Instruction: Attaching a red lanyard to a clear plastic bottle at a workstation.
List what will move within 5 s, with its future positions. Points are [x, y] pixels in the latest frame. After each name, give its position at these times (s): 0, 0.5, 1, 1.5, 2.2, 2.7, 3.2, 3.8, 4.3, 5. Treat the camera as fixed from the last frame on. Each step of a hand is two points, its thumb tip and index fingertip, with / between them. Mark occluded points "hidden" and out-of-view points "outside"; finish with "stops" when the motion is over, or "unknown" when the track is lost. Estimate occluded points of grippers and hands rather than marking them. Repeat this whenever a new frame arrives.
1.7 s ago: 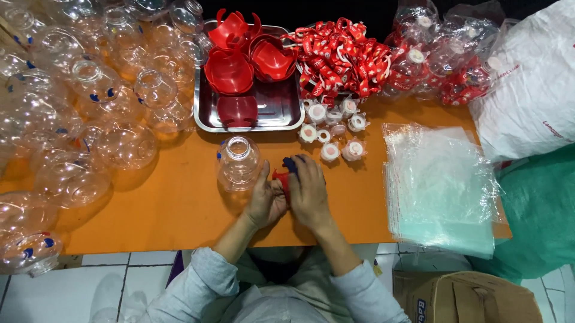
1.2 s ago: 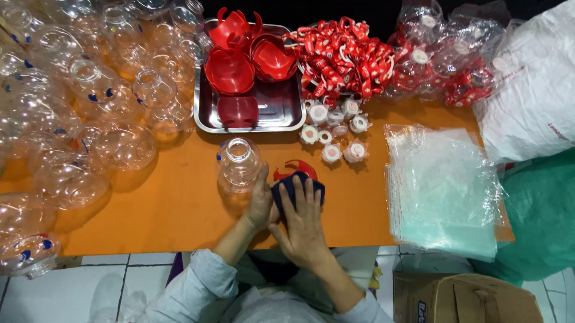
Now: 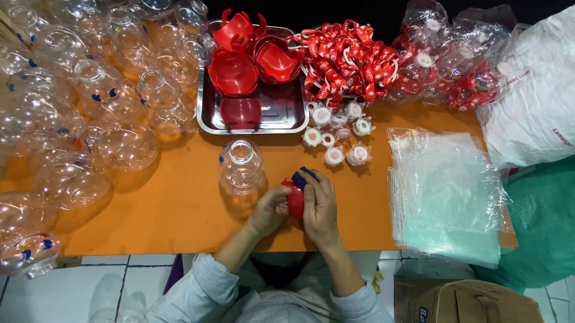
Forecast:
red plastic shell with prongs: [295, 197] [302, 194] [301, 206] [315, 207] [295, 187] [295, 192] [290, 191] [288, 189] [287, 193] [287, 197]
navy blue cloth: [305, 178] [317, 190] [303, 182] [319, 183] [321, 192] [336, 191] [291, 202] [288, 209] [293, 210] [293, 200]
left hand: [288, 186]/[297, 194] [310, 215]/[317, 208] [309, 214]/[315, 218] [316, 219]/[322, 218] [312, 200]/[290, 162] [292, 190]/[292, 164] [278, 172]/[310, 178] [284, 164]/[304, 178] [283, 168]/[302, 181] [280, 173]/[297, 183]
right hand: [309, 186]/[298, 171] [307, 208]/[300, 189] [301, 187]/[290, 180] [320, 168]/[315, 183] [339, 174]/[322, 177] [355, 177]/[358, 174] [287, 208]/[285, 202] [281, 204]/[278, 193] [281, 204]/[278, 194] [289, 194]/[292, 186]

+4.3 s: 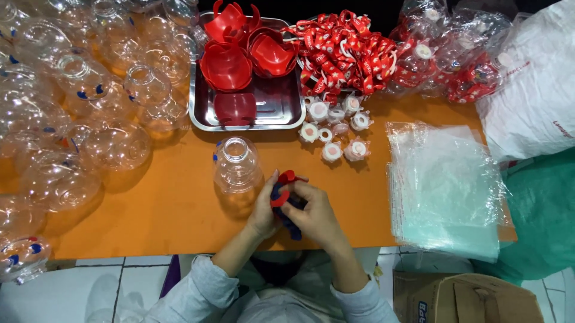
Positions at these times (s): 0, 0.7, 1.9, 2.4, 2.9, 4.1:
red plastic shell with prongs: [284, 190] [283, 194] [309, 194] [299, 184] [300, 183] hidden
navy blue cloth: [290, 208] [290, 197] [341, 200] [304, 198] [303, 190] [299, 188]
left hand: [279, 165]/[299, 178] [276, 169]/[294, 179] [303, 181]/[311, 183] [283, 180]/[303, 182] [282, 174]/[299, 184] [277, 184]/[296, 208]
right hand: [277, 202]/[275, 192] [286, 191]/[289, 183] [333, 186]/[326, 198] [282, 220]/[296, 188] [287, 209]/[289, 182] [296, 208]/[294, 181]

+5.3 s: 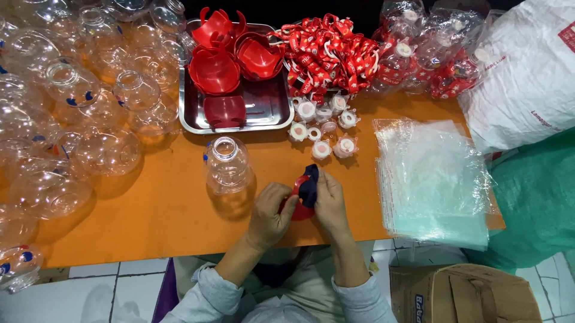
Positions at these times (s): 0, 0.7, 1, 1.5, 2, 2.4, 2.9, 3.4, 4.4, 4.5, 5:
red plastic shell with prongs: [301, 201] [288, 196] [285, 197] [279, 194] [275, 195] [279, 189] [285, 189] [293, 189] [292, 183] [283, 179] [283, 179]
navy blue cloth: [309, 187] [306, 185] [320, 181] [282, 200] [281, 194] [286, 200] [314, 184] [323, 179] [279, 194] stops
left hand: [299, 196]/[295, 201] [309, 213]/[287, 167] [296, 213]/[283, 169] [272, 191]/[286, 165] [264, 184]/[283, 175] [272, 181]/[290, 177] [271, 173]/[277, 178] [286, 179]/[294, 180] [260, 171]/[278, 176] [259, 172]/[282, 176] [256, 177]/[279, 175]
right hand: [321, 168]/[308, 187] [319, 177]/[308, 174] [331, 174]/[328, 168] [280, 209]/[271, 202] [281, 199]/[280, 194] [286, 199]/[273, 190] [297, 188]/[287, 197] [322, 197]/[318, 174] [273, 214]/[278, 184] [270, 209]/[288, 177] [268, 217]/[283, 187]

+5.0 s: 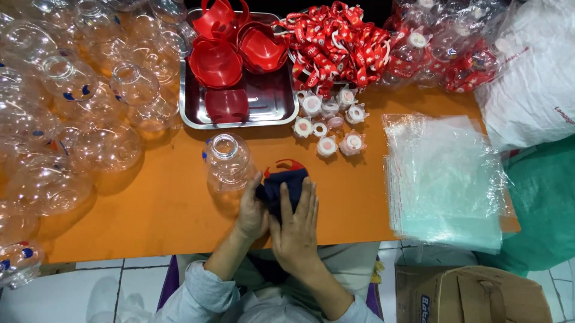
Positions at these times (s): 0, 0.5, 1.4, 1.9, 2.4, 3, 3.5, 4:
red plastic shell with prongs: [286, 176] [285, 174] [297, 202] [299, 205] [303, 212] [303, 210] [295, 218] [305, 211]
navy blue cloth: [282, 191] [285, 187] [319, 181] [322, 188] [326, 191] [322, 191] [300, 203] [338, 182]
left hand: [258, 174]/[282, 172] [255, 172]/[280, 176] [290, 192]/[298, 195] [281, 186]/[297, 208] [286, 190]/[291, 219] [285, 194]/[290, 219] [287, 198]/[288, 223] [289, 199]/[288, 222]
right hand: [269, 216]/[284, 185] [276, 212]/[287, 181] [316, 182]/[315, 184] [325, 186]/[316, 194] [332, 190]/[326, 192] [326, 203]/[320, 186] [295, 210]/[288, 187] [348, 182]/[334, 176]

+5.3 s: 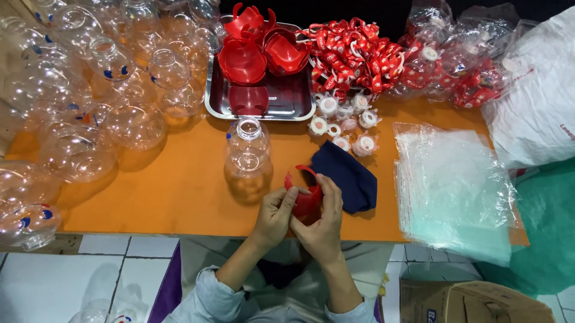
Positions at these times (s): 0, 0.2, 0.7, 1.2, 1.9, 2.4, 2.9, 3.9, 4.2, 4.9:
red plastic shell with prongs: [305, 196] [306, 192] [317, 184] [292, 181] [270, 185] [258, 182] [260, 187] [280, 205] stops
clear bottle with blue eyes: [248, 148] [248, 148] [248, 148] [258, 156] [244, 158] [240, 159] [245, 159] [256, 175] [259, 177] [260, 181]
left hand: [296, 187]/[313, 193] [295, 190]/[307, 201] [253, 173]/[219, 122] [272, 183]/[253, 145] [269, 183]/[248, 157] [256, 170]/[245, 156] [254, 172]/[250, 159] [266, 190]/[260, 173] [266, 191]/[260, 175] [267, 196]/[264, 182]
right hand: [288, 208]/[317, 178] [289, 208]/[319, 173] [296, 198]/[331, 166] [273, 201]/[299, 159] [255, 204]/[277, 162] [276, 184]/[278, 166] [279, 176]/[281, 177] [282, 165]/[291, 181] [283, 165]/[291, 179] [278, 166]/[288, 178]

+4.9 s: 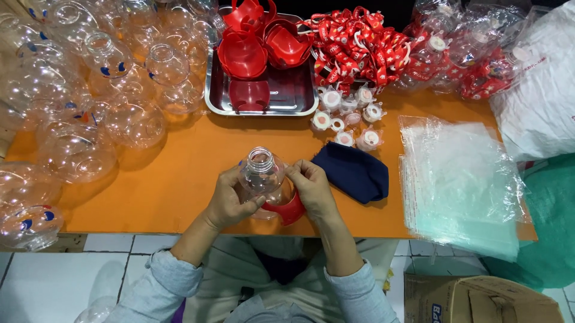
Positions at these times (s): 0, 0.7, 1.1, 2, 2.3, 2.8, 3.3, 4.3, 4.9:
red plastic shell with prongs: [287, 205] [279, 198] [271, 174] [277, 147] [273, 144] [272, 146] [272, 146] [275, 144] [274, 142]
clear bottle with blue eyes: [263, 180] [270, 183] [254, 166] [274, 143] stops
left hand: [270, 197]/[267, 182] [283, 202]/[274, 168] [268, 179]/[252, 153] [278, 173]/[255, 123] [282, 172]/[257, 131] [288, 177]/[263, 128] [286, 174]/[257, 131] [291, 174]/[270, 123] [289, 172]/[266, 121]
right hand: [281, 165]/[292, 177] [286, 158]/[289, 172] [275, 177]/[283, 151] [285, 179]/[276, 138] [289, 173]/[279, 122] [263, 180]/[274, 120] [267, 178]/[276, 119] [269, 179]/[282, 130] [267, 173]/[279, 124]

